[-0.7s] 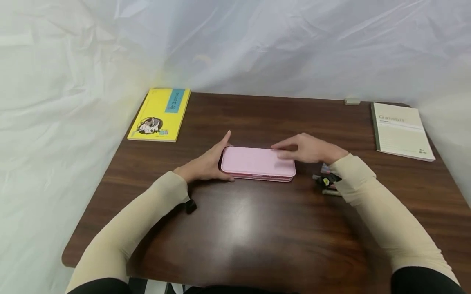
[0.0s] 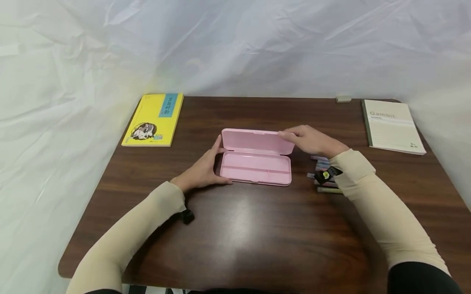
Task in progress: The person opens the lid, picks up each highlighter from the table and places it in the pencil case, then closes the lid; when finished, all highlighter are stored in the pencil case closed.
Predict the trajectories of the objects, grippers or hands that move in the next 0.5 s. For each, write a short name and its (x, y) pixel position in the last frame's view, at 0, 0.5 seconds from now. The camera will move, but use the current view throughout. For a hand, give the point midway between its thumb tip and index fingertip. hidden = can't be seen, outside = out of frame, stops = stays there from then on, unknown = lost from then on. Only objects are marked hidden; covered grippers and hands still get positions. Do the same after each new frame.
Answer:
right hand: (280, 135) (299, 120)

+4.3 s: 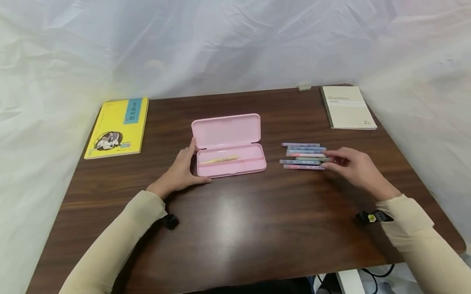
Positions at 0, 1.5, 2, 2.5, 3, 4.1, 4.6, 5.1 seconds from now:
pink highlighter: (303, 167) (240, 145) (217, 156) stops
blue highlighter: (300, 162) (300, 162) (300, 162) (300, 162) (300, 162) (251, 148) (220, 157) (218, 159)
right hand: (326, 161) (259, 146) (230, 155) (238, 152) (317, 157) (266, 152) (230, 156) (241, 154)

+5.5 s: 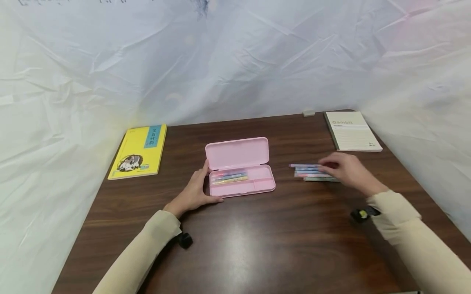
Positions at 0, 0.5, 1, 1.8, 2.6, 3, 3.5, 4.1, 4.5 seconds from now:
gray-green highlighter: (322, 179) (323, 179) (290, 163) (232, 187) stops
white and coral highlighter: (313, 176) (313, 176) (313, 176) (313, 176) (313, 176) (313, 177) (255, 174) (231, 189) (232, 191)
right hand: (322, 167) (344, 181) (311, 168) (249, 186) (330, 176) (331, 180) (274, 175) (245, 189) (267, 177)

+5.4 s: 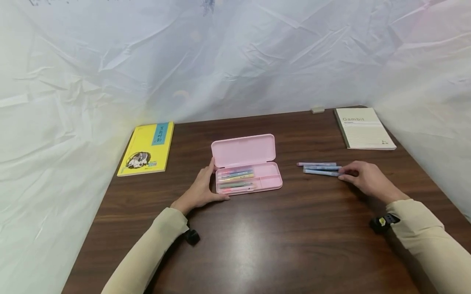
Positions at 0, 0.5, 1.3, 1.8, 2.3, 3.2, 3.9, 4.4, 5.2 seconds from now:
light blue highlighter: (322, 172) (271, 161) (235, 172) stops
periwinkle blue highlighter: (322, 167) (322, 167) (322, 167) (322, 167) (323, 169) (236, 170) (236, 175) stops
purple highlighter: (316, 164) (316, 164) (316, 164) (316, 164) (316, 164) (316, 164) (316, 164) (315, 166) (274, 159)
right hand: (343, 176) (290, 163) (256, 166) (328, 162) (342, 170) (253, 169) (275, 165) (329, 166) (289, 162)

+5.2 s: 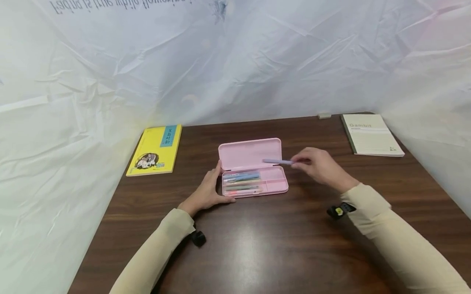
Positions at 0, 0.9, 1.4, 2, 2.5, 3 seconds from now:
purple highlighter: (280, 162) (241, 179) (242, 180) (242, 180) hidden hidden
right hand: (295, 165) (253, 181) (270, 139) (280, 153) (284, 178) (283, 179)

